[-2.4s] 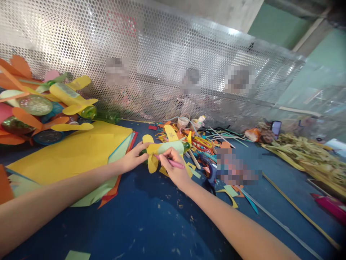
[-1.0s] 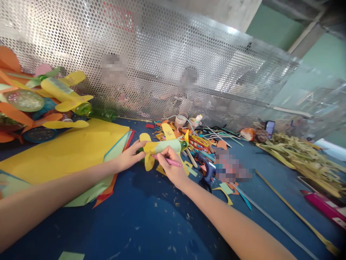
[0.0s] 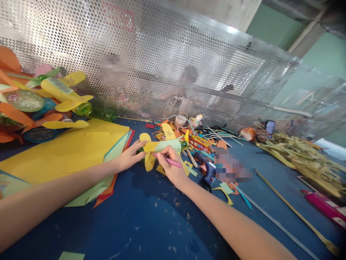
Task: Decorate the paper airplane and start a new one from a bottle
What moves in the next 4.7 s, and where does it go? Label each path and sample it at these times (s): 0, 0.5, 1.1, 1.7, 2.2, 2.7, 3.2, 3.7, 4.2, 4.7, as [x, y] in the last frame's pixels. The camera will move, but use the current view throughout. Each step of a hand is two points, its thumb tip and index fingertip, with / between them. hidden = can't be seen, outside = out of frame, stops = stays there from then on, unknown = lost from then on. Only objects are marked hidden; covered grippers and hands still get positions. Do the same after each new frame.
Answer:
pink marker pen: [171, 161] [171, 161] [180, 158] [179, 161] [176, 165] [173, 166] [174, 166] [172, 164] stops
right hand: [159, 154]/[162, 158] [159, 154]/[163, 159] [169, 149]/[171, 155] [171, 150]/[171, 156] [165, 155]/[167, 160] [161, 158]/[164, 160] [162, 157]/[166, 160] [161, 155]/[165, 160] stops

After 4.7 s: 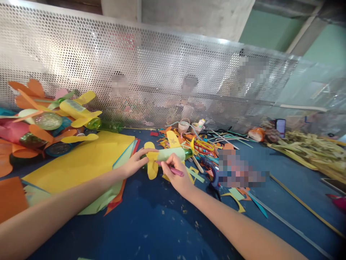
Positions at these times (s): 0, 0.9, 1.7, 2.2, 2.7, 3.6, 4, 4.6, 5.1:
pink marker pen: [174, 170] [175, 169] [174, 171] [170, 177] [172, 174] [171, 173] [172, 173] [175, 170] [173, 170]

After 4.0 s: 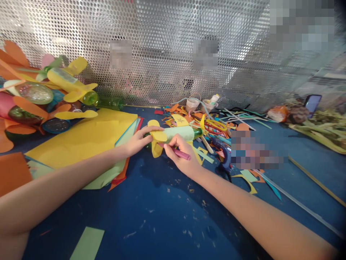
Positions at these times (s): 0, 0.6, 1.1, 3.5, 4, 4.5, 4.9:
green bottle airplane with yellow paper wings: [176, 134] [176, 133] [176, 133] [183, 135] [182, 135] [176, 132] [164, 120]
pink marker pen: [179, 153] [183, 150] [181, 150] hidden hidden [149, 219] [157, 199]
left hand: [154, 137]/[164, 129] [155, 136]/[164, 129] [154, 137]/[163, 129] [160, 140]/[164, 126] [159, 140]/[164, 127] [152, 125]/[154, 121] [147, 118]/[150, 120]

